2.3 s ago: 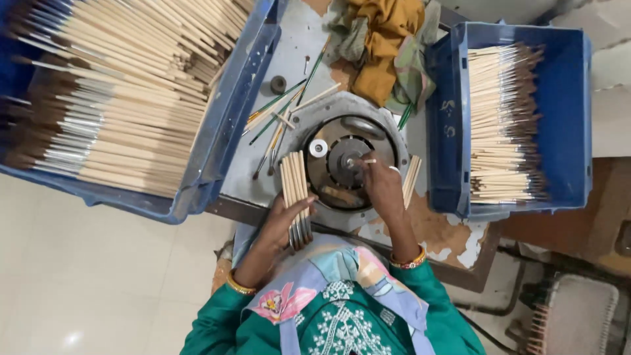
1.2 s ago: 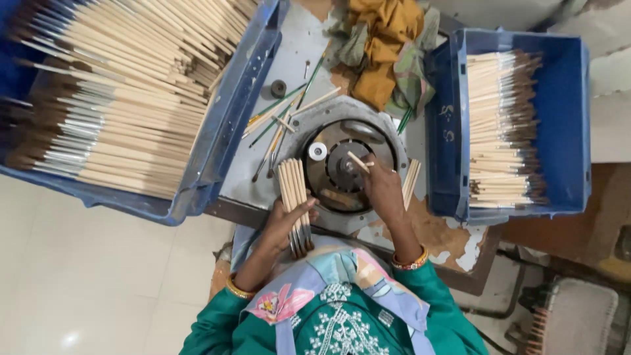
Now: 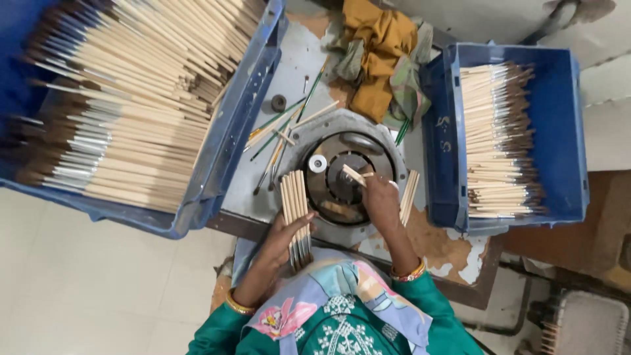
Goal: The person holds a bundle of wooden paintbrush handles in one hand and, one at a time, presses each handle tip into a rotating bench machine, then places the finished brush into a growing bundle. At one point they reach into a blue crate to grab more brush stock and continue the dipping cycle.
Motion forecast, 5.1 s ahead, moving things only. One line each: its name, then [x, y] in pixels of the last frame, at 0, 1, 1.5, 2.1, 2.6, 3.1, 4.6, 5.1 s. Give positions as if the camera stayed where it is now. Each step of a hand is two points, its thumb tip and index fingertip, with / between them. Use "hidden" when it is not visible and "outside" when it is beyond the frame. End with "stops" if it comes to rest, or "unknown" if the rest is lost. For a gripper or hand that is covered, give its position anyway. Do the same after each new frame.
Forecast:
bundle of wooden paintbrushes: [296, 215] [296, 218] [295, 227] [296, 221] [294, 228] [301, 224] [293, 214] [303, 221]
small bunch of wooden paintbrushes: [360, 178] [360, 181] [374, 182] [362, 181] [370, 182] [361, 182] [357, 180] [375, 187]
left hand: [309, 216]/[306, 205] [308, 215]/[308, 208] [309, 224]/[309, 214] [308, 217]/[308, 208] [310, 225]/[310, 216] [313, 220]/[312, 208] [302, 207]/[298, 193] [319, 224]/[319, 214]

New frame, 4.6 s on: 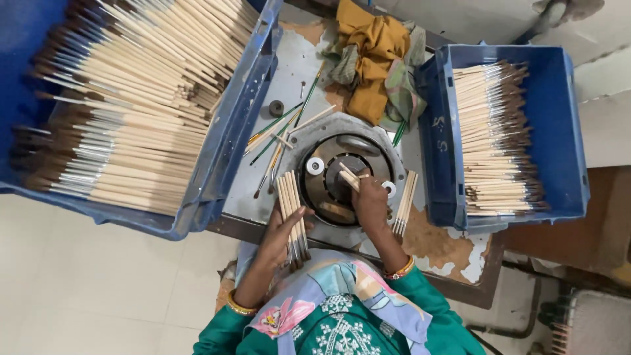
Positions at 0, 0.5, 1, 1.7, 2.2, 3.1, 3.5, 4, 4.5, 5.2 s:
bundle of wooden paintbrushes: [292, 217] [301, 224] [304, 222] [291, 214] [296, 223] [293, 219] [308, 223] [295, 223] stops
small bunch of wooden paintbrushes: [354, 181] [370, 187] [352, 203] [353, 180] [368, 177] [352, 182] [337, 219] [352, 183] [374, 192] [353, 182]
left hand: [301, 210]/[297, 197] [317, 225]/[317, 216] [320, 232]/[316, 221] [300, 212]/[302, 207] [307, 223]/[309, 214] [299, 211]/[298, 202] [321, 235]/[319, 217] [303, 217]/[306, 210] [314, 225]/[314, 216] [304, 216]/[307, 209]
right hand: [355, 184]/[359, 178] [362, 185]/[368, 172] [348, 219]/[350, 195] [362, 196]/[361, 183] [362, 192]/[364, 175] [355, 187]/[360, 179] [340, 224]/[341, 204] [361, 190]/[361, 178] [356, 186]/[362, 180] [358, 192]/[359, 179]

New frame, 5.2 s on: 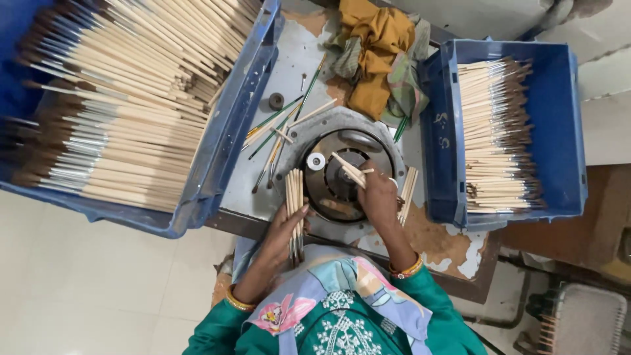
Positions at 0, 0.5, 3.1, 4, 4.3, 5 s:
small bunch of wooden paintbrushes: [355, 175] [346, 199] hidden hidden [485, 178] hidden
thick bundle of wooden paintbrushes: hidden hidden [117, 115] [108, 67] [198, 140] [319, 237]
left hand: [304, 208]/[307, 201] [317, 217]/[317, 210] [132, 138]/[122, 117] [143, 85]/[47, 40] unknown
right hand: [360, 185]/[361, 171] [353, 196]/[360, 185] unknown

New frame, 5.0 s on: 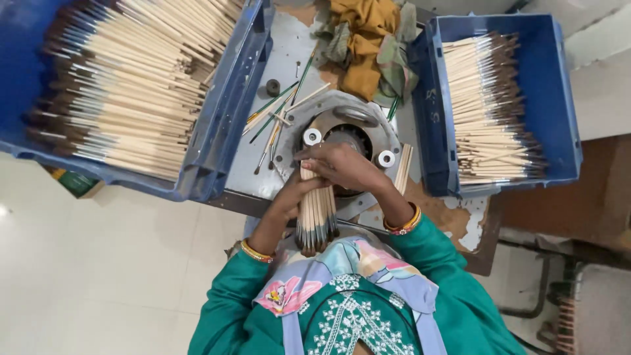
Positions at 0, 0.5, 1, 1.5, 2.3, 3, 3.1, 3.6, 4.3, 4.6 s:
thick bundle of wooden paintbrushes: [315, 202] [315, 196] [293, 200] [290, 203] [294, 200] [302, 194] [302, 193] [295, 203] [297, 190] [298, 193]
small bunch of wooden paintbrushes: hidden [341, 184] [355, 144] [354, 145] [353, 143] [337, 167] [336, 176] [354, 150] [395, 148] [353, 146]
left hand: [326, 183]/[327, 166] [329, 186]/[327, 166] [292, 175]/[293, 169] [295, 186]/[294, 177] [303, 176]/[301, 171] [320, 191]/[313, 167] [319, 193]/[314, 167] [302, 181]/[300, 171] [316, 182]/[308, 164] [304, 174]/[304, 168]
right hand: [310, 160]/[304, 154] [340, 178]/[344, 171] [356, 148]/[354, 145] [347, 146]/[351, 146] [352, 147]/[355, 144] [330, 175]/[332, 161] [335, 182]/[333, 173] [357, 156]/[356, 148] [369, 161]/[367, 154] [359, 151]/[357, 144]

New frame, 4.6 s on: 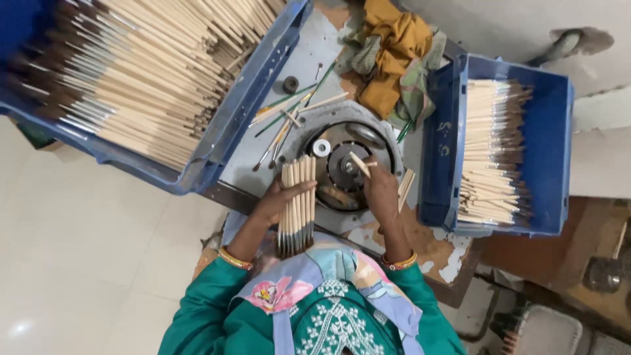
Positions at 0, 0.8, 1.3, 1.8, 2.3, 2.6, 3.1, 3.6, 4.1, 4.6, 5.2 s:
thick bundle of wooden paintbrushes: [298, 205] [293, 206] [298, 212] [286, 211] [287, 211] [292, 213] [295, 211] [293, 210] [297, 203] [289, 210] [296, 198]
small bunch of wooden paintbrushes: [362, 167] [415, 188] [392, 187] [422, 194] [353, 169] [367, 167] [360, 168] [354, 168] [379, 173] [353, 168] [372, 164]
left hand: [309, 187]/[308, 180] [305, 195]/[300, 180] [313, 207]/[308, 189] [296, 184]/[294, 178] [295, 187]/[294, 183] [307, 209]/[304, 194] [306, 190]/[306, 187] [306, 201]/[302, 192] [314, 200]/[310, 188] [300, 196]/[298, 190] [314, 195]/[309, 185]
right hand: [366, 172]/[366, 165] [422, 204]/[422, 198] [384, 194]/[393, 189] [411, 183]/[414, 179] [356, 174]/[360, 165] [361, 171]/[361, 164] [364, 179]/[368, 171] [358, 174]/[362, 165] [371, 189]/[374, 178] [355, 174]/[360, 166] [371, 179]/[368, 167]

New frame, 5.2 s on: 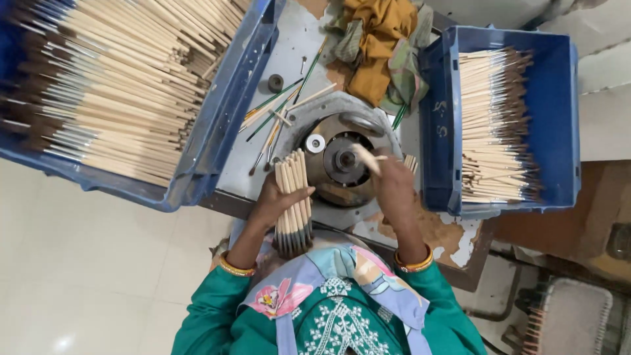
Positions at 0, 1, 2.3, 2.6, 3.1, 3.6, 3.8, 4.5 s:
thick bundle of wooden paintbrushes: [293, 202] [290, 213] [292, 214] [284, 215] [291, 212] [292, 203] [286, 206] [296, 210]
small bunch of wooden paintbrushes: [368, 160] [359, 189] [350, 167] [351, 165] [334, 192] [352, 161] [350, 161] [366, 165]
left hand: [311, 197]/[305, 187] [310, 208]/[304, 188] [304, 196]/[302, 191] [291, 193]/[291, 190] [311, 211]/[307, 196] [303, 191]/[302, 184] [296, 190]/[296, 185] [314, 204]/[312, 197]
right hand: [368, 175]/[364, 163] [349, 196]/[350, 185] [362, 174]/[363, 163] [354, 173]/[357, 164] [331, 195]/[335, 183] [360, 175]/[362, 157] [354, 169]/[359, 159] [366, 178]/[368, 164]

